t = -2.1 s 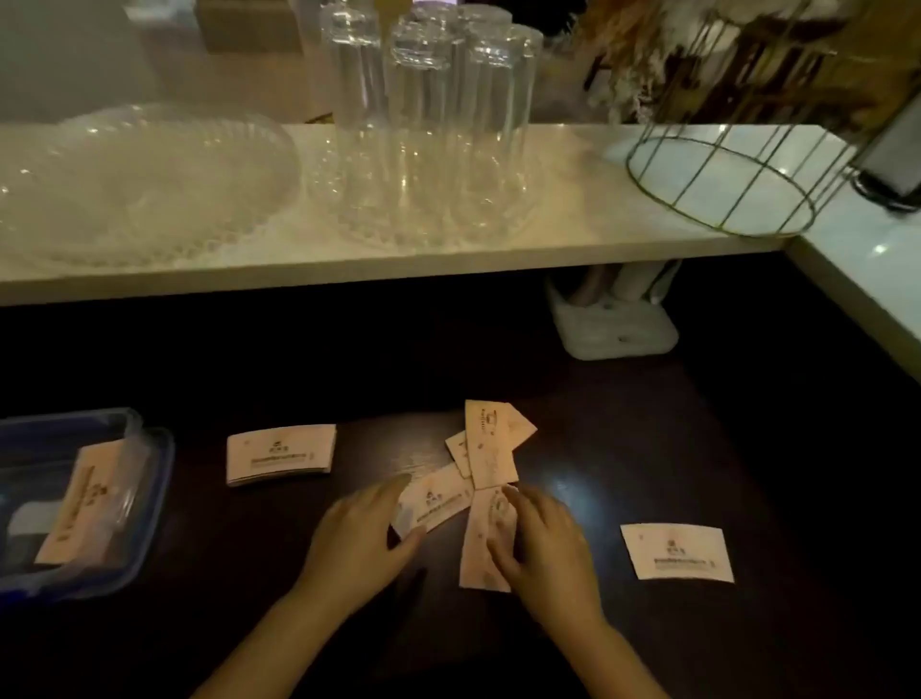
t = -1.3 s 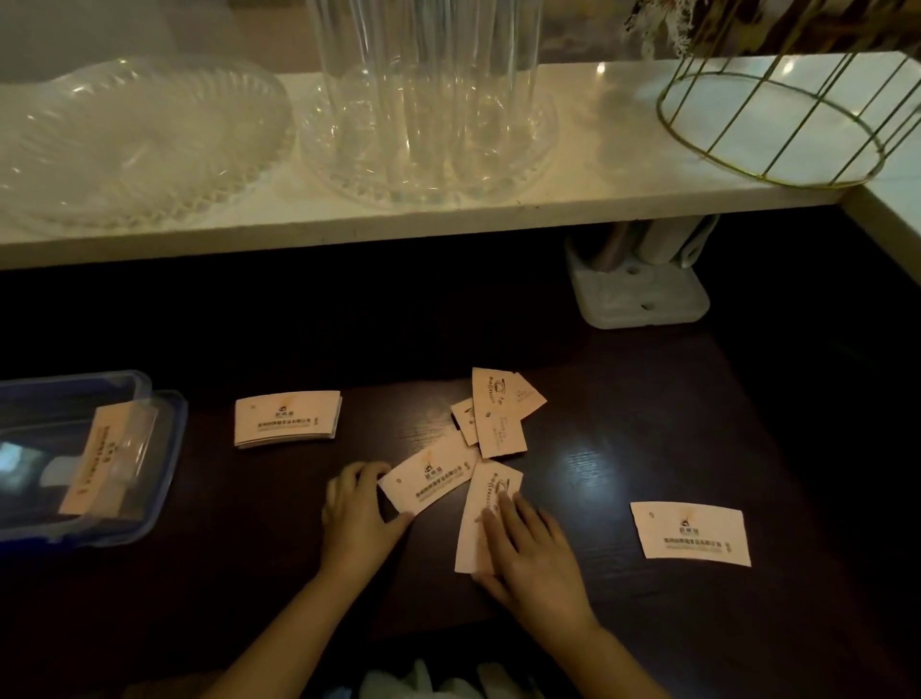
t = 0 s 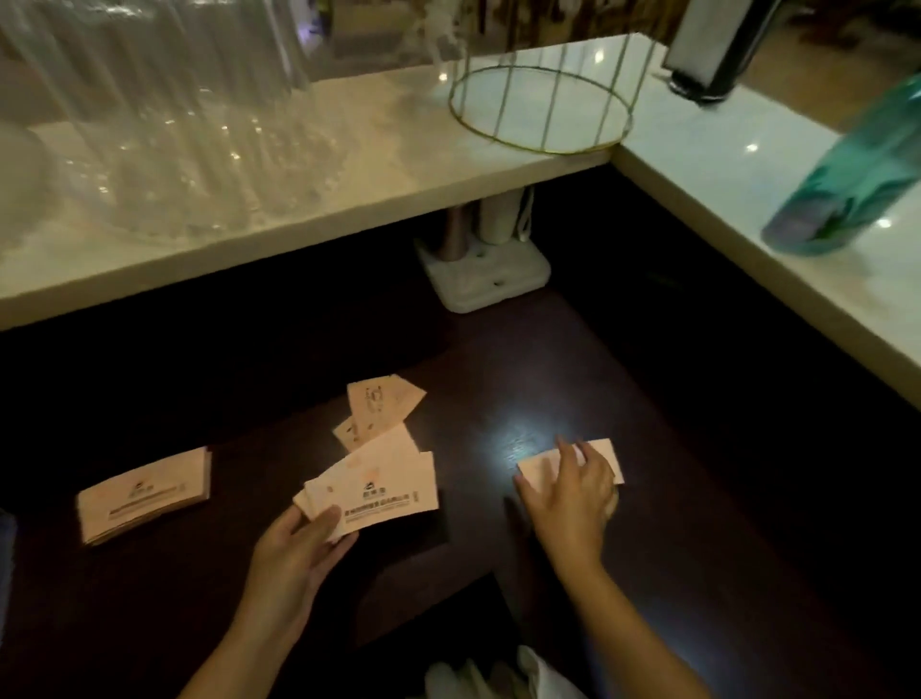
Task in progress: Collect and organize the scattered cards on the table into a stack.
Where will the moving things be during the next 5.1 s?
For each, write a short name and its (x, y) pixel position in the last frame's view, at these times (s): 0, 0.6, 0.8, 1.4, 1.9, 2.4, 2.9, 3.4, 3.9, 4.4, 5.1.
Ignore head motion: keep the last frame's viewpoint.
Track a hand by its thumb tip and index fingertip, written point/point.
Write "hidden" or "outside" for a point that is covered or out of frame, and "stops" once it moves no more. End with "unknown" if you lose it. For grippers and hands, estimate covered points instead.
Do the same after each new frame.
beige printed card: (360, 460) (385, 448) (406, 434) (371, 446) (233, 471) (255, 446) (251, 448) (219, 469) (233, 459) (234, 456) (277, 442)
beige printed card: (377, 493) (400, 481) (370, 469) (311, 493) hidden hidden hidden hidden hidden hidden hidden
beige printed card: (570, 467) (506, 461) (440, 465) (372, 493) (241, 518) (255, 500) hidden hidden hidden hidden hidden
beige printed card: (376, 406) (376, 406) (376, 406) (376, 406) (375, 418) (352, 422) (276, 497) (248, 513) (261, 505) (259, 505) hidden
beige printed card: (407, 398) (407, 398) (407, 398) (407, 398) (407, 398) (392, 409) (377, 420) (384, 427) (405, 427) (368, 447) (327, 503)
left hand: (337, 507)/(341, 488) (366, 497)/(367, 475) (383, 486)/(382, 460) (331, 503)/(339, 487) (201, 550)/(200, 528) (226, 522)/(225, 501) (225, 527)/(220, 500) (202, 549)/(193, 528) (215, 538)/(209, 514) (221, 536)/(212, 514) (260, 529)/(238, 494)
right hand: (516, 475)/(559, 437) (458, 485)/(538, 414) (391, 510)/(450, 433) (408, 488)/(401, 461) (402, 464)/(384, 429) (399, 409)/(391, 409) (375, 426)/(403, 384) (361, 463)/(371, 421) (433, 400)/(420, 383) (384, 468)/(381, 455) (341, 489)/(393, 418)

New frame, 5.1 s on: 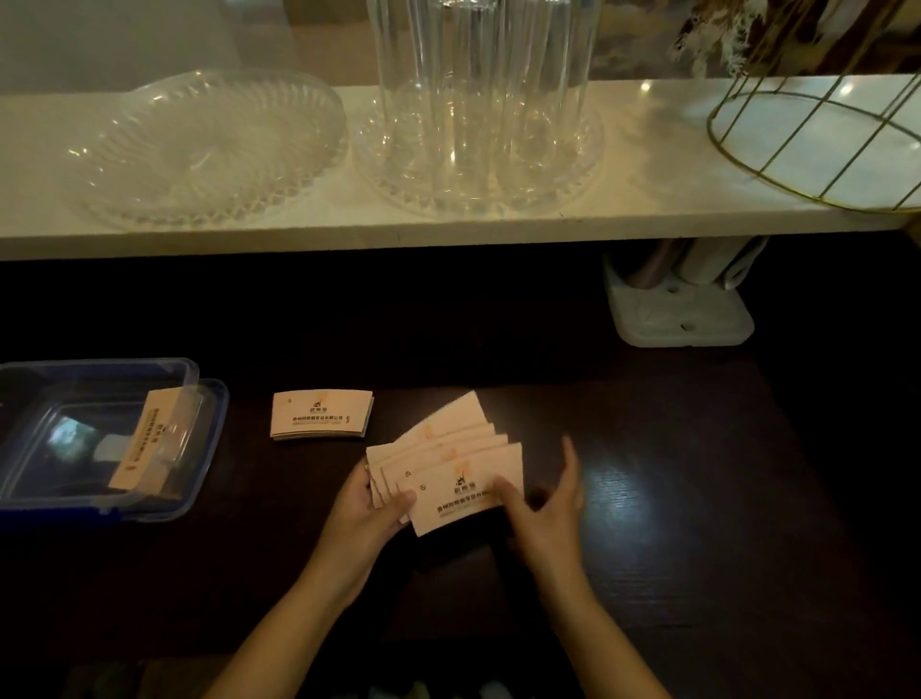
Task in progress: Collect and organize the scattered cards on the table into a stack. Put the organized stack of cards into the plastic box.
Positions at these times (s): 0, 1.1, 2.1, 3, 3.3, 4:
stack of beige printed cards: (321, 414) (321, 414) (317, 412) (332, 454) (323, 470) (339, 476)
left hand: (412, 489)/(405, 451) (377, 469)/(403, 459) (281, 409)/(274, 399) (292, 452)/(285, 416) (277, 454)/(284, 432) (293, 453)/(305, 435)
right hand: (488, 482)/(551, 432) (464, 487)/(465, 440) (348, 399)/(379, 369) (354, 459)/(381, 405) (351, 479)/(356, 422) (370, 495)/(376, 438)

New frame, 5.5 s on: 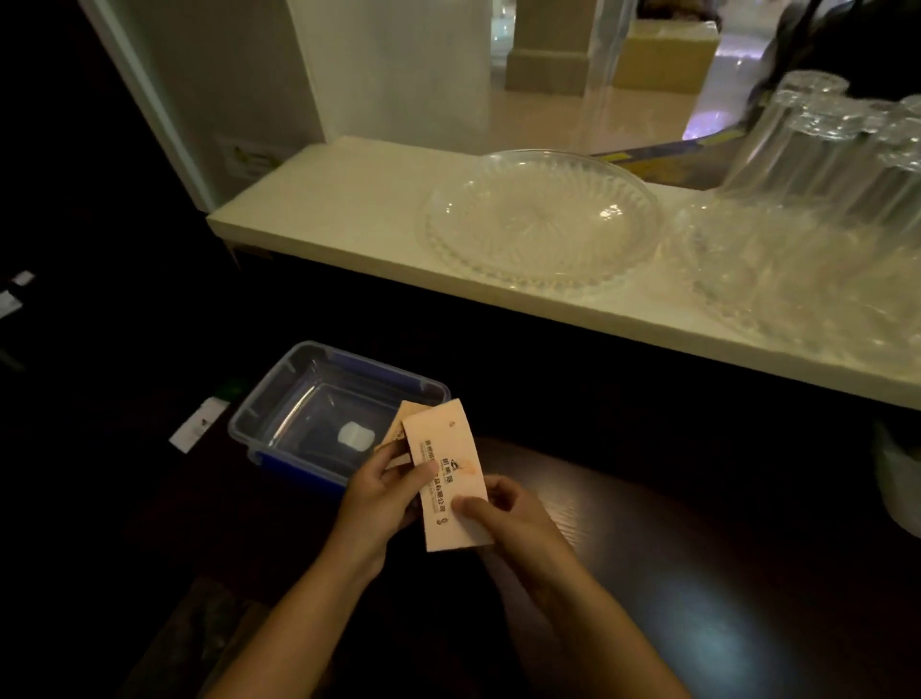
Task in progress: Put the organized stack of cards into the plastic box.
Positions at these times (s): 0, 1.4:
stack of beige printed cards: (448, 476) (355, 431)
left hand: (433, 465)/(429, 441) (352, 424)/(351, 415)
right hand: (452, 496)/(461, 482) (390, 451)/(403, 420)

